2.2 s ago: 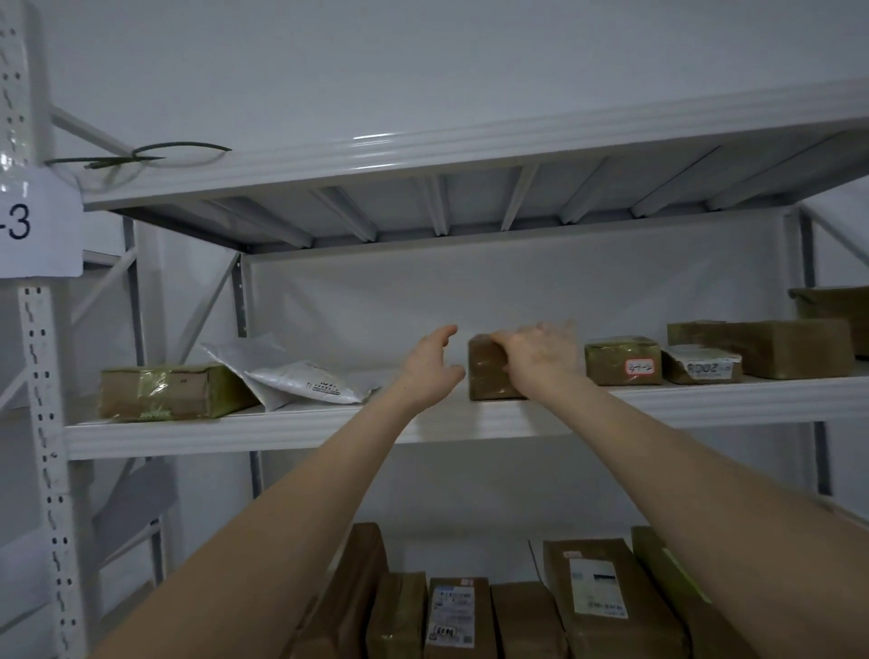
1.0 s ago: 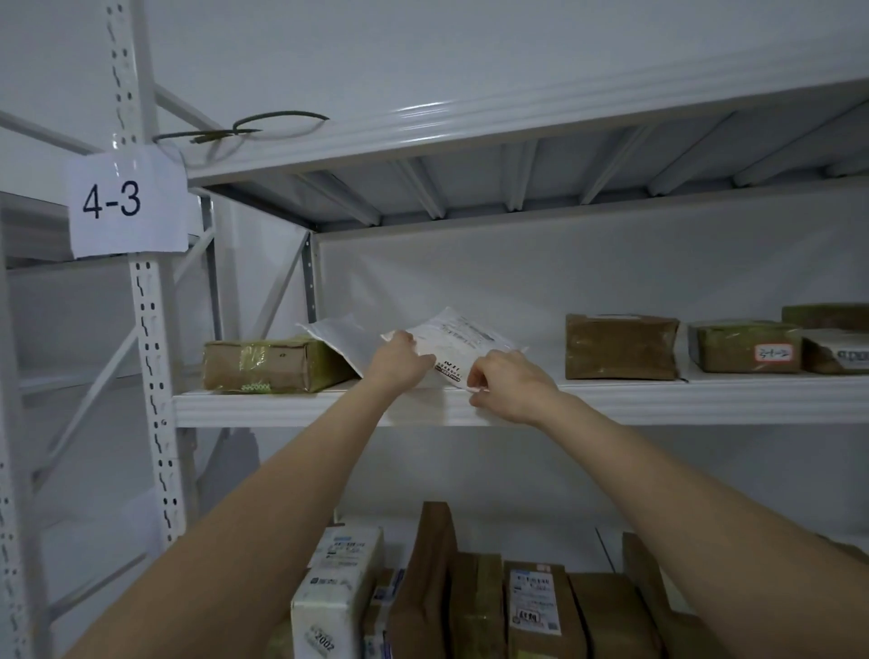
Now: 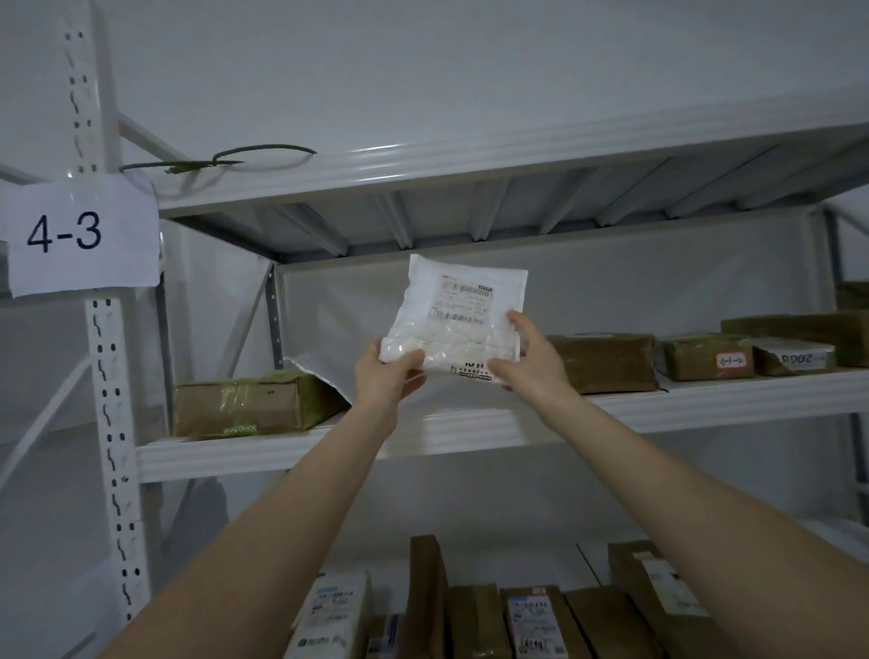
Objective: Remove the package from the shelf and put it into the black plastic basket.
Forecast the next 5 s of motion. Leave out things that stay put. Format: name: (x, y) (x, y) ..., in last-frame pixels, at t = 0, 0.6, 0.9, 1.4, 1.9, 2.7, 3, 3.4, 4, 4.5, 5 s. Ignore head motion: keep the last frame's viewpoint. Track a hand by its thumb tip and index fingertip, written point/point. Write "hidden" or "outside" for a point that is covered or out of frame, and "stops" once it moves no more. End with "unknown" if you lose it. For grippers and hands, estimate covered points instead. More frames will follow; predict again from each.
white padded mailer: (458, 318) (473, 371) (498, 384) (528, 386) stops
white mailer with yellow-bordered label: (326, 372) (326, 372) (326, 372) (345, 384) (435, 392) (439, 370) (441, 326) (438, 382) (448, 394) stops
cardboard box wrapped in yellow tape: (251, 404) (251, 404) (251, 404) (251, 404) (251, 404) (251, 404) (251, 404) (251, 404) (251, 404) (268, 400) (307, 415)
left hand: (422, 355)/(406, 340) (435, 377)/(432, 362) (465, 381)/(460, 358) (316, 360)/(298, 335) (443, 376)/(445, 373) (406, 367)/(400, 364) (409, 363)/(377, 323) (411, 384)/(408, 378) (323, 338)/(325, 326) (231, 363)/(211, 376) (246, 418)/(248, 420)
right hand: (489, 364)/(509, 309) (548, 377)/(538, 351) (531, 370)/(518, 351) (395, 390)/(396, 374) (466, 386)/(454, 371) (471, 396)/(487, 341) (472, 343)/(494, 294) (455, 385)/(456, 360) (348, 367)/(365, 355) (304, 367)/(307, 381) (344, 431)/(361, 399)

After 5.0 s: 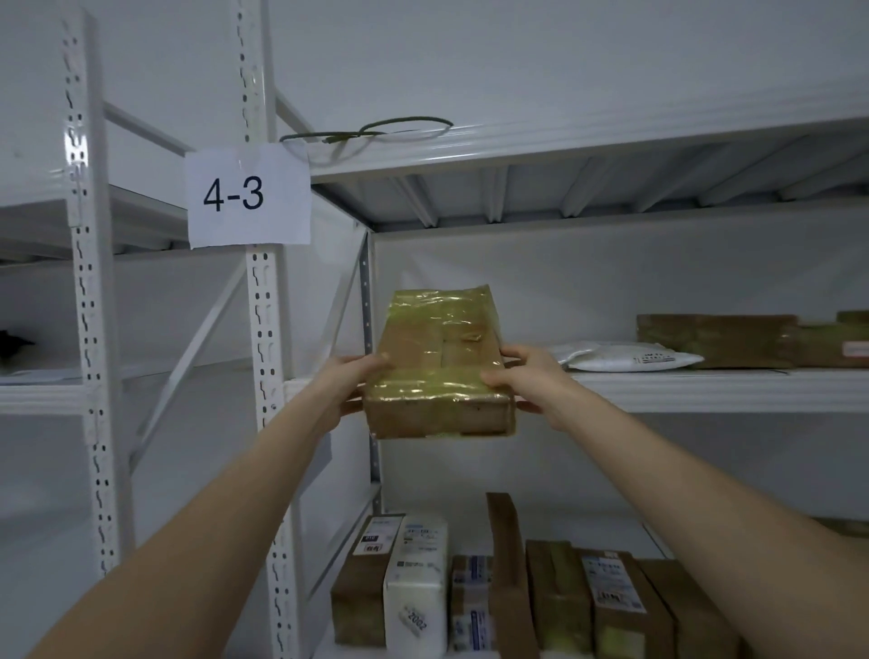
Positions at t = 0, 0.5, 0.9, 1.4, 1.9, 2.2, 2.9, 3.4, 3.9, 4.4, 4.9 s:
cardboard box wrapped in yellow tape: (439, 364) (522, 423) (575, 502) (549, 640) (552, 644) (569, 646) outside outside outside outside outside
left hand: (392, 362)/(387, 365) (420, 486)/(422, 411) (445, 463)/(474, 481) (454, 552)/(461, 545) (466, 619)/(469, 553) (480, 623)/(459, 603) outside outside outside outside outside
right hand: (480, 379)/(489, 354) (611, 408)/(582, 428) (677, 484)/(643, 514) (660, 611)/(624, 627) outside outside outside outside outside outside outside

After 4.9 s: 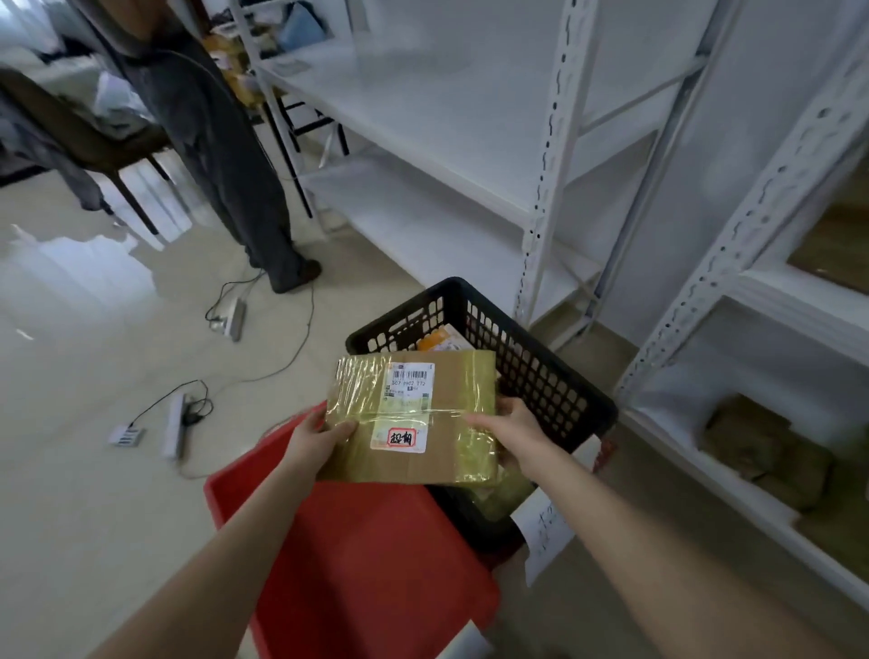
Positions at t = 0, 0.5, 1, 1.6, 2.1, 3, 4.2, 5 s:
cardboard box wrapped in yellow tape: (411, 417) (435, 359) (448, 348) (435, 356) (426, 356) (428, 363) stops
left hand: (356, 424)/(339, 410) (366, 385)/(332, 385) (418, 356)/(377, 339) (435, 385)/(397, 371) (434, 405)/(426, 364) (591, 384)/(606, 344) unknown
right hand: (460, 420)/(490, 406) (464, 375)/(490, 381) (486, 348)/(489, 341) (456, 361)/(461, 328) (470, 373)/(457, 334) (641, 393)/(661, 350) unknown

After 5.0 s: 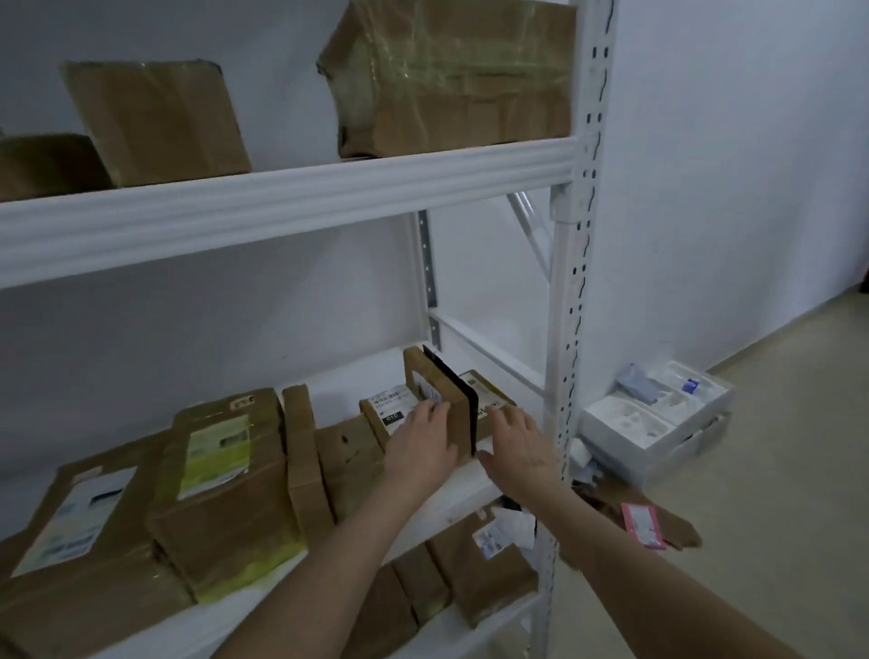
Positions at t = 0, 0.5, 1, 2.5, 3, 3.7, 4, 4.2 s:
black plastic mailer: (459, 387) (461, 385) (457, 389) (419, 377) (387, 432) outside outside outside
left hand: (455, 438)/(446, 396) (444, 404)/(439, 378) (437, 412)/(442, 391) (388, 416)/(351, 390) (355, 472)/(304, 455) outside outside unknown
right hand: (477, 442)/(489, 400) (452, 386)/(472, 377) (471, 389)/(465, 404) (442, 403)/(448, 361) (405, 457)/(412, 407) outside outside outside

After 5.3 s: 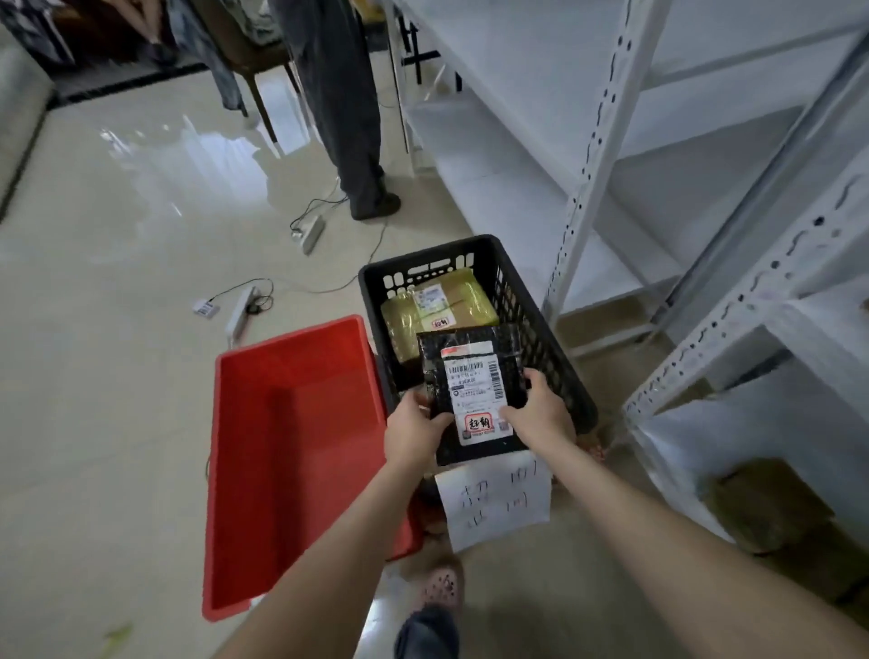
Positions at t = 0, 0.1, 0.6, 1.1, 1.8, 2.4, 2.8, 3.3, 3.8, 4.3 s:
black plastic mailer: (474, 391) (468, 366) (489, 352) (493, 375) (522, 412) (573, 475) hidden hidden hidden hidden
left hand: (448, 411)/(428, 401) (444, 387)/(429, 382) (457, 389)/(457, 367) (473, 405)/(466, 382) (541, 401)/(555, 343) outside unknown
right hand: (500, 405)/(518, 372) (500, 382)/(516, 359) (531, 370)/(525, 358) (505, 410)/(506, 380) (565, 398)/(600, 361) outside unknown

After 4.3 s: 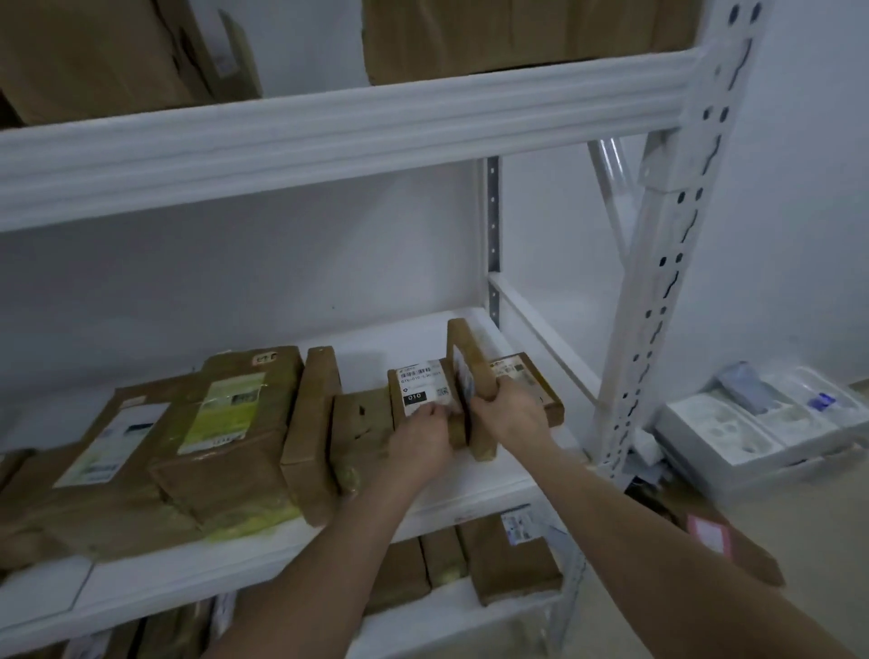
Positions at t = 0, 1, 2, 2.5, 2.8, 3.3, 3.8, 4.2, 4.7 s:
flat brown cardboard box: (471, 383) (427, 344) (417, 345) (429, 369) (419, 375) (301, 425) outside outside outside
left hand: (439, 435)/(448, 408) (400, 371)/(358, 345) (367, 360)/(353, 350) (384, 405)/(374, 366) (391, 414)/(374, 374) (234, 476)/(207, 447) outside outside outside
right hand: (472, 393)/(490, 398) (481, 384)/(483, 369) (444, 388)/(482, 357) (453, 421)/(467, 382) (448, 420)/(466, 377) (333, 454)/(359, 410) outside/(132, 612) outside outside

